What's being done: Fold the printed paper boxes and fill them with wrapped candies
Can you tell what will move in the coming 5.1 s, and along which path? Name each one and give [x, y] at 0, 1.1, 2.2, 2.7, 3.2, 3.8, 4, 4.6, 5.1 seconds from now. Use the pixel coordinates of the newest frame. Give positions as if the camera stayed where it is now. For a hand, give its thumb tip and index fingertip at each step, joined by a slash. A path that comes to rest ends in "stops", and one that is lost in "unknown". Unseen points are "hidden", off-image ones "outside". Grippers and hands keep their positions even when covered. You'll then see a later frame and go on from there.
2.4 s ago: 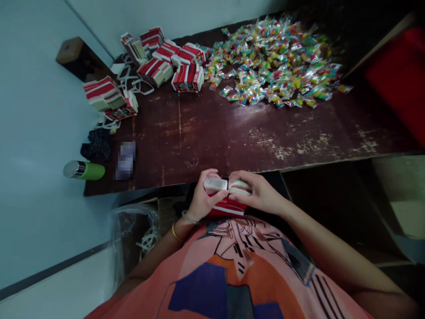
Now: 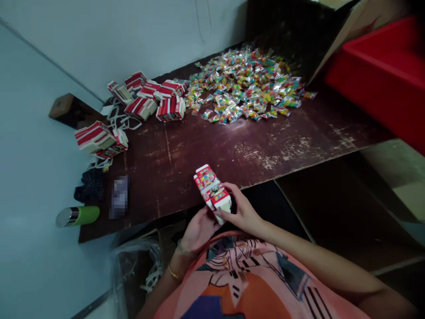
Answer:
stack of flat red printed boxes: [210, 190] [191, 209] [186, 208] [183, 205] [179, 202] [177, 201] [179, 205] [199, 194] [218, 197]
left hand: [210, 206]/[219, 201] [190, 209]/[203, 206] [193, 219]/[181, 208] [199, 225]/[192, 206] [193, 220]/[188, 206] [196, 216]/[191, 205] [189, 219]/[171, 202] [202, 212]/[191, 195] [230, 221]/[220, 191]
right hand: [218, 213]/[219, 187] [203, 231]/[199, 212] [209, 220]/[201, 203] [208, 216]/[200, 201] [202, 210]/[197, 198] [201, 212]/[196, 199] [202, 211]/[195, 198] [198, 182]/[196, 170] [223, 177]/[219, 174]

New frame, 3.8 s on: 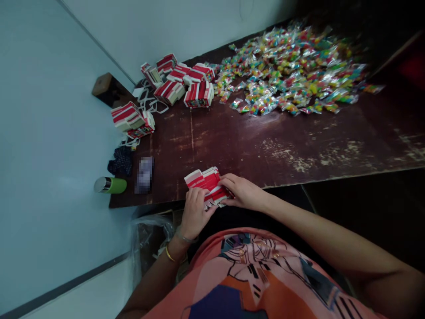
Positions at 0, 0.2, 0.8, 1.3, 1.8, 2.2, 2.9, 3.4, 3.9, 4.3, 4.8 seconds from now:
stack of flat red printed boxes: [199, 187] [201, 191] [222, 184] [243, 191] [248, 195] [249, 192] [244, 192] [236, 206] [233, 206] [229, 215] [233, 224]
stack of flat red printed boxes: hidden hidden [237, 187] hidden hidden hidden [256, 191] [260, 205] [252, 206] [256, 215] [256, 223]
left hand: [216, 205]/[212, 193] [209, 206]/[194, 187] [222, 203]/[212, 183] [256, 217]/[249, 185] [250, 219]/[248, 197] [252, 217]/[251, 199] [253, 209]/[235, 175] [246, 214]/[245, 181] [242, 212]/[246, 193] [233, 224]/[238, 220] [244, 241]/[242, 227]
right hand: [222, 202]/[218, 188] [223, 202]/[218, 187] [222, 172]/[221, 160] [250, 171]/[245, 167] [261, 224]/[255, 197] [262, 216]/[251, 199] [252, 204]/[258, 168] [256, 220]/[253, 175] [247, 221]/[243, 200] [257, 234]/[253, 215] [255, 240]/[243, 223]

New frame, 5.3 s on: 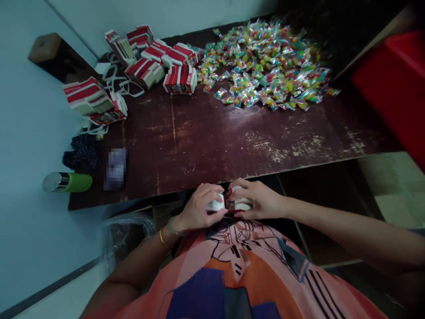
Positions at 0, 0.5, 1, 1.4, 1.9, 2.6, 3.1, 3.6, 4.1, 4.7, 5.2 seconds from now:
stack of flat red printed boxes: [215, 203] [211, 203] [199, 201] [204, 224] [185, 213] [185, 224] [187, 226] [169, 200] [204, 163] stops
stack of flat red printed boxes: [239, 201] [239, 199] [230, 197] [234, 217] [246, 205] [242, 214] [249, 213] [247, 155] [251, 143] [268, 137] [272, 140]
white paper band: hidden hidden hidden hidden [207, 206] [202, 209] [197, 213] [163, 184] [199, 139] stops
left hand: [225, 210]/[222, 204] [221, 212]/[217, 204] [207, 204]/[202, 199] [211, 231]/[215, 216] [182, 216]/[179, 209] [181, 236]/[175, 203] [188, 242]/[192, 219] [168, 197]/[169, 194] [207, 158]/[205, 154] stops
right hand: [239, 216]/[231, 205] [240, 215]/[233, 202] [232, 209]/[224, 197] [239, 231]/[229, 217] [251, 208]/[251, 199] [245, 210]/[234, 206] [253, 218]/[237, 198] [248, 156]/[249, 142] [251, 141]/[253, 139] [270, 137]/[276, 125] [236, 150]/[238, 134]

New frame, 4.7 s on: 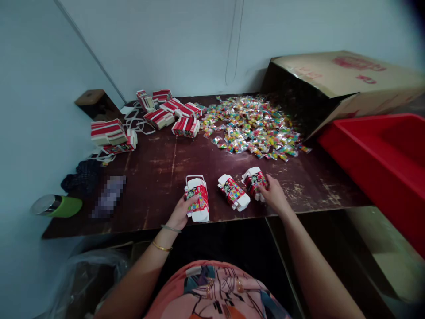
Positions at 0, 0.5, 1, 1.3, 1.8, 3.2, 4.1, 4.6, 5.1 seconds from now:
stack of flat red printed boxes: [197, 200] [196, 203] [203, 203] [204, 212] [203, 216] [190, 196] stops
stack of flat red printed boxes: [255, 183] [257, 186] [257, 186] [257, 186] [257, 186] [257, 186] [272, 167] [272, 180] [273, 180]
small stack of flat red printed boxes: [234, 192] [231, 186] [232, 193] [232, 193] [232, 193] [232, 186] [258, 182] [251, 186] [256, 182]
white paper band: [195, 178] [194, 181] [190, 181] [164, 163] hidden hidden hidden hidden hidden
left hand: [200, 197]/[199, 193] [200, 199]/[198, 194] [184, 195]/[188, 189] [157, 169]/[161, 172] unknown
right hand: [257, 183]/[262, 173] [226, 192]/[228, 177] [200, 204]/[197, 198] [206, 212]/[201, 210] [204, 218]/[198, 211] [234, 185]/[230, 175] [262, 172]/[265, 168] [270, 179]/[270, 177] [271, 182]/[278, 172]

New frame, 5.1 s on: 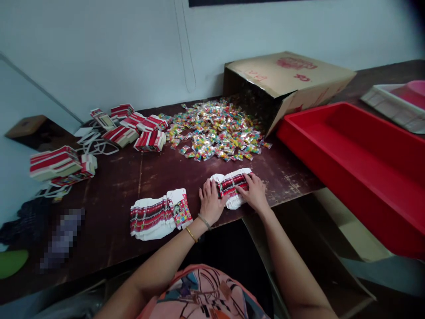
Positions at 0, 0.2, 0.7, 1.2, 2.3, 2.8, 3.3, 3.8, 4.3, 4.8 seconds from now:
stack of flat red printed boxes: [160, 214] [160, 214] [159, 216] [163, 215] [164, 209] [166, 204] [165, 199] stops
stack of flat red printed boxes: [238, 184] [249, 183] [254, 182] [255, 180] [252, 184] stops
single colorful printed paper box: hidden hidden hidden hidden [184, 207] [186, 204] [167, 213] [181, 218] [182, 222] [179, 237]
left hand: [226, 196]/[217, 181] [218, 194]/[214, 181] [190, 204]/[193, 194] [163, 229]/[163, 211] [152, 222]/[140, 208] [158, 214]/[150, 201] [172, 207]/[183, 208] [190, 221]/[191, 220] [189, 222]/[196, 214] [190, 243]/[192, 241]
right hand: [237, 187]/[243, 175] [232, 190]/[235, 178] [221, 196]/[218, 186] [217, 199]/[215, 191] [186, 209]/[188, 197] [184, 217]/[182, 199] [178, 228]/[174, 226] [190, 210]/[185, 203] [189, 211]/[188, 209] [186, 228]/[192, 237]

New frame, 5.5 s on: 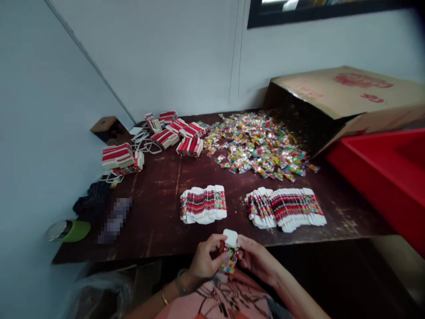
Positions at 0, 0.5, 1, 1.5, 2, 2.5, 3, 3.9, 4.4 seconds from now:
single colorful printed paper box: [229, 254] [226, 262] [221, 267] [204, 262] [202, 234] [217, 229] [215, 231] [219, 234] [221, 248]
wrapped candy: hidden hidden hidden hidden [234, 173] [219, 204] hidden hidden hidden
left hand: [229, 254]/[227, 241] [222, 255]/[225, 238] [219, 269]/[229, 243] [201, 267]/[210, 249] [205, 233]/[209, 227] [223, 235]/[221, 216] [213, 220]/[223, 225] [219, 234]/[225, 228] [225, 238]/[233, 240]
right hand: [238, 239]/[233, 240] [225, 254]/[225, 256] [226, 261]/[216, 256] [228, 202]/[223, 195] [231, 181]/[227, 180] [220, 208]/[219, 207] [225, 223]/[221, 220] [218, 236]/[211, 233] [232, 236]/[222, 230]

